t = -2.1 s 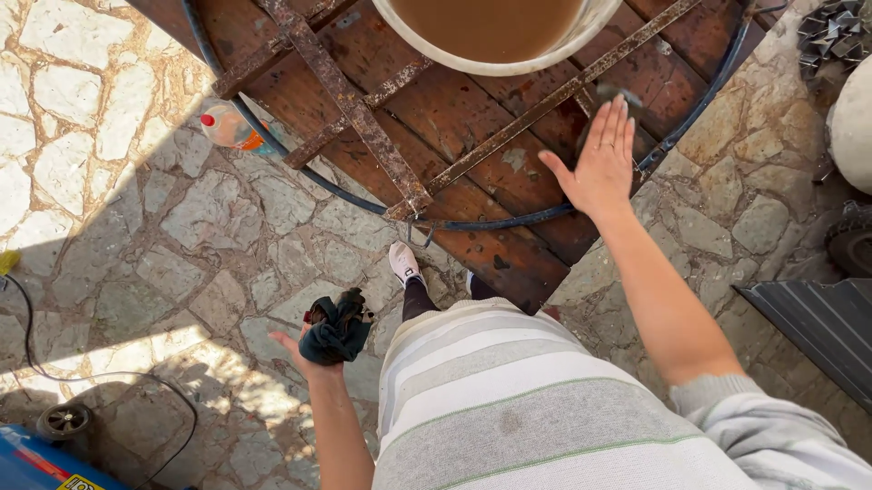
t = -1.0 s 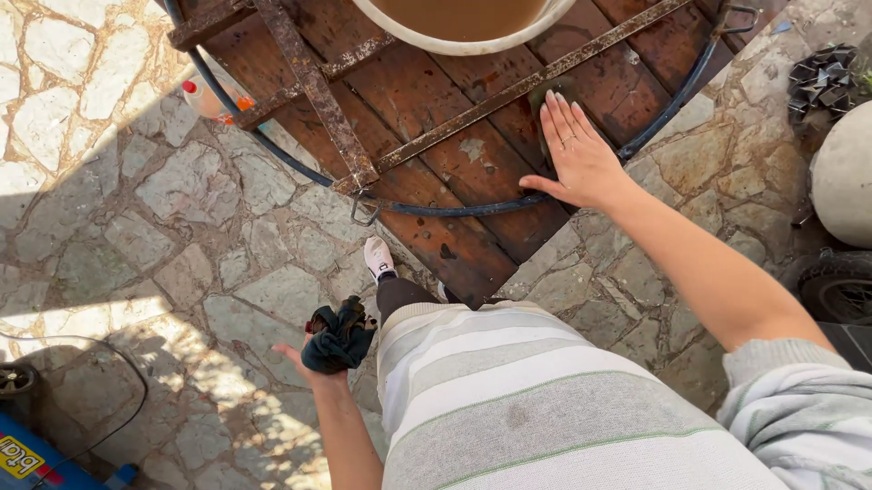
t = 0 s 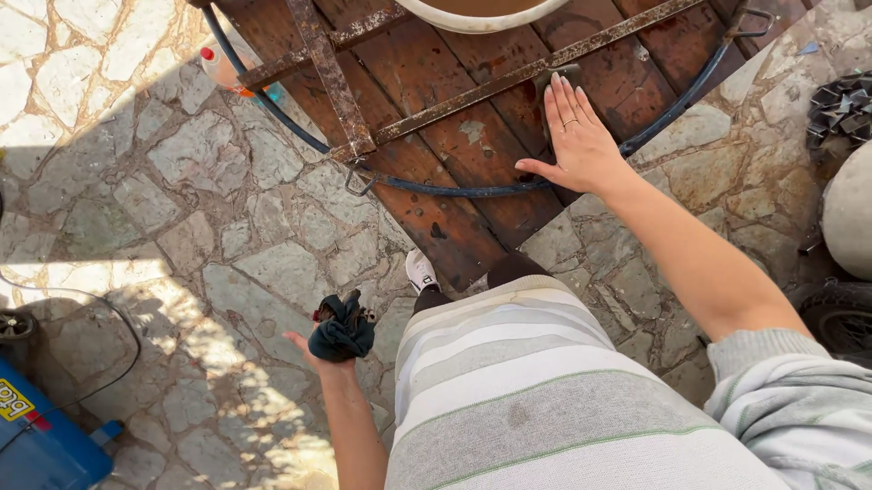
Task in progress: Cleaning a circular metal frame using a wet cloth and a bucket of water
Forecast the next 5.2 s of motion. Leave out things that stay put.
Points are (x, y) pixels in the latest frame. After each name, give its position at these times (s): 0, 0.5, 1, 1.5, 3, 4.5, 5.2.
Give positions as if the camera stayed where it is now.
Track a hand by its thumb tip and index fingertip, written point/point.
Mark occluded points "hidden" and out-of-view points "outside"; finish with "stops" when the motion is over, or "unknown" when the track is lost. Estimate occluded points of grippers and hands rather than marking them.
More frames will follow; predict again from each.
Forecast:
dark teal cloth: (342, 328) (430, 335) (466, 358) (440, 340) (417, 319) (439, 261) (443, 261)
dark gray sandpaper sheet: (559, 95) (585, 140) (572, 125) (554, 96) outside outside (639, 1)
left hand: (292, 339)/(324, 331) (411, 343)/(428, 332) (409, 400)/(423, 383) (383, 413)/(401, 393) (367, 323)/(386, 311) (404, 283)/(426, 279) (405, 280)/(430, 277)
right hand: (522, 183)/(550, 102) (550, 221)/(565, 137) (548, 210)/(567, 131) (521, 176)/(545, 98) (625, 58)/outside (650, 68)/outside (604, 88)/outside

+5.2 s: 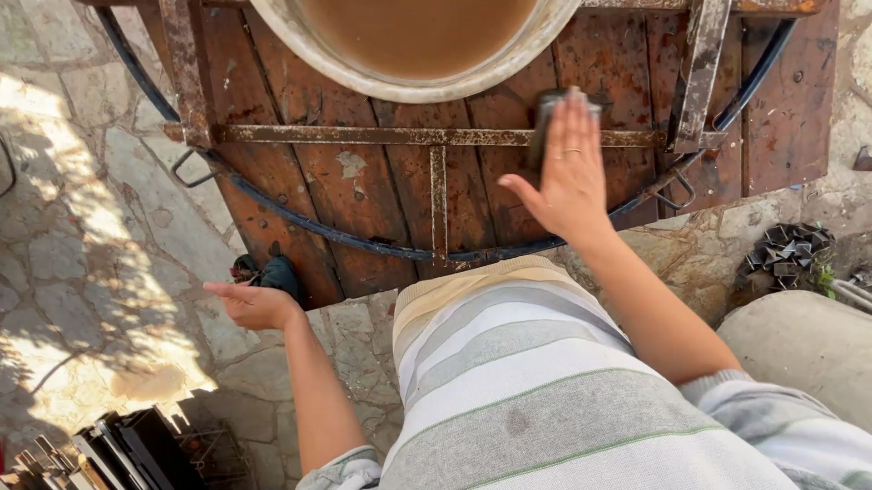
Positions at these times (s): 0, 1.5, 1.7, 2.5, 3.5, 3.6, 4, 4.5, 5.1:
dark teal cloth: (272, 276) (267, 277) (269, 278) (258, 284) (194, 294) (190, 297) (179, 294) (183, 301) (181, 309)
dark gray sandpaper sheet: (559, 120) (381, 147) (268, 136) (276, 139) (209, 124) (211, 142) (322, 143) (313, 139) (311, 146)
left hand: (208, 287)/(253, 286) (210, 282)/(244, 290) (213, 284)/(243, 287) (201, 253)/(247, 273) (131, 273)/(178, 290) (125, 274)/(173, 290) (114, 280)/(162, 294) (115, 286)/(164, 298) (110, 292)/(158, 306)
right hand: (487, 191)/(547, 109) (356, 230)/(368, 135) (255, 224)/(262, 124) (249, 192)/(293, 123) (191, 201)/(215, 111) (191, 213)/(212, 122) (263, 183)/(336, 125) (247, 179)/(313, 119) (255, 174)/(324, 125)

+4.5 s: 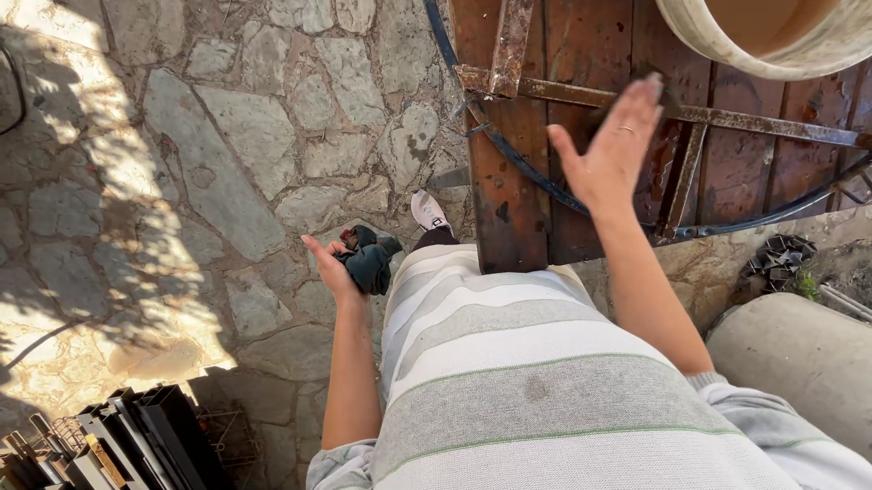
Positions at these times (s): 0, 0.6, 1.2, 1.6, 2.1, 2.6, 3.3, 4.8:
dark teal cloth: (368, 260) (371, 267) (368, 275) (380, 275) (395, 280) (411, 290) (450, 290) (482, 272)
dark gray sandpaper sheet: (638, 101) (632, 107) (696, 144) (700, 146) (711, 135) (694, 217) (820, 126) (815, 127)
left hand: (305, 239)/(346, 256) (306, 244)/(347, 263) (302, 251)/(344, 266) (317, 250)/(357, 265) (330, 256)/(371, 270) (350, 268)/(387, 281) (393, 267)/(427, 279) (442, 261)/(464, 269)
right hand: (537, 135)/(622, 83) (560, 130)/(637, 89) (620, 157)/(704, 126) (619, 163)/(705, 120) (621, 183)/(699, 127) (621, 254)/(684, 191) (739, 154)/(809, 116) (723, 169)/(800, 122)

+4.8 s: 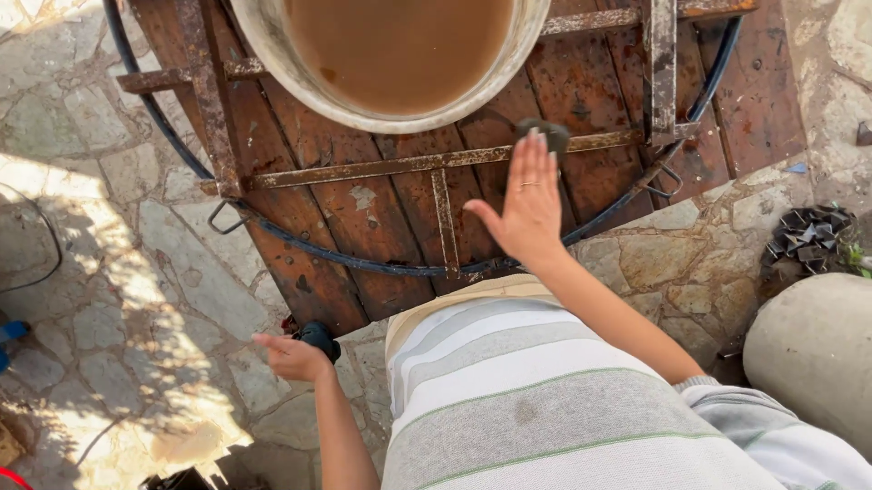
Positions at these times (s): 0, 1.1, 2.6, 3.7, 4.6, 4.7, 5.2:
dark teal cloth: (313, 339) (315, 340) (234, 354) (223, 377) (228, 376) (232, 370) (240, 354)
dark gray sandpaper sheet: (540, 146) (479, 205) (329, 156) (319, 161) (389, 155) (331, 153) (421, 151)
left hand: (253, 340)/(297, 339) (264, 322)/(295, 336) (171, 354)/(203, 358) (160, 374)/(194, 377) (168, 372)/(205, 366) (173, 369)/(209, 364) (172, 350)/(213, 339)
right hand: (470, 205)/(527, 144) (406, 291)/(421, 214) (232, 248)/(269, 174) (201, 262)/(235, 175) (253, 243)/(287, 167) (235, 258)/(258, 178) (288, 213)/(336, 162)

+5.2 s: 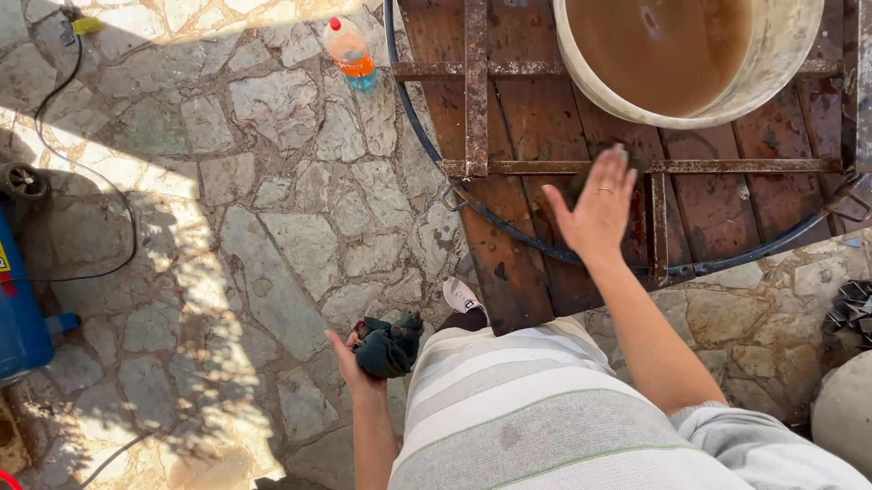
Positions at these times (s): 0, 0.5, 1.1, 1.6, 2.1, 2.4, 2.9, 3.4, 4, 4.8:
dark teal cloth: (387, 347) (386, 353) (391, 363) (443, 371) (645, 330) (713, 310) (701, 267) (539, 258) (538, 231) (570, 227)
dark gray sandpaper sheet: (606, 166) (505, 171) (577, 173) (764, 48) (673, 85) stops
left hand: (331, 333)/(355, 330) (332, 339)/(359, 335) (330, 351)/(360, 359) (382, 370)/(410, 343) (597, 339)/(605, 301) (711, 329)/(688, 290) (679, 280)/(689, 262) (506, 257)/(514, 249) (520, 249)/(523, 245) (567, 259)/(568, 249)
right hand: (531, 195)/(590, 152) (466, 228)/(510, 164) (570, 201)/(575, 158) (791, 110)/(820, 33) (726, 314)/(682, 256) (730, 267)/(713, 253) (697, 234)/(696, 217) (492, 213)/(496, 162) (579, 167)/(566, 158) (598, 198)/(577, 170)

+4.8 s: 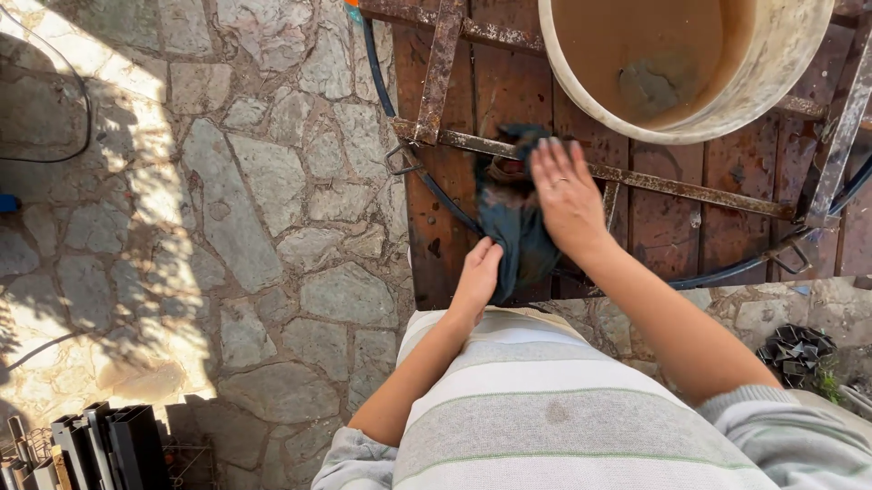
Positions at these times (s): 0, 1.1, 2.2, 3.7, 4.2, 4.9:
dark teal cloth: (515, 211) (598, 249) (636, 246) (547, 319) (578, 338) (585, 198)
left hand: (505, 244)/(511, 233) (581, 271)/(589, 268) (620, 265)/(621, 247) (530, 339)/(546, 327) (561, 351)/(581, 306) (520, 316)/(530, 294)
right hand: (548, 187)/(533, 153) (653, 234)/(644, 198) (635, 189)/(698, 161) (574, 337)/(580, 307) (577, 348)/(622, 294) (583, 222)/(602, 173)

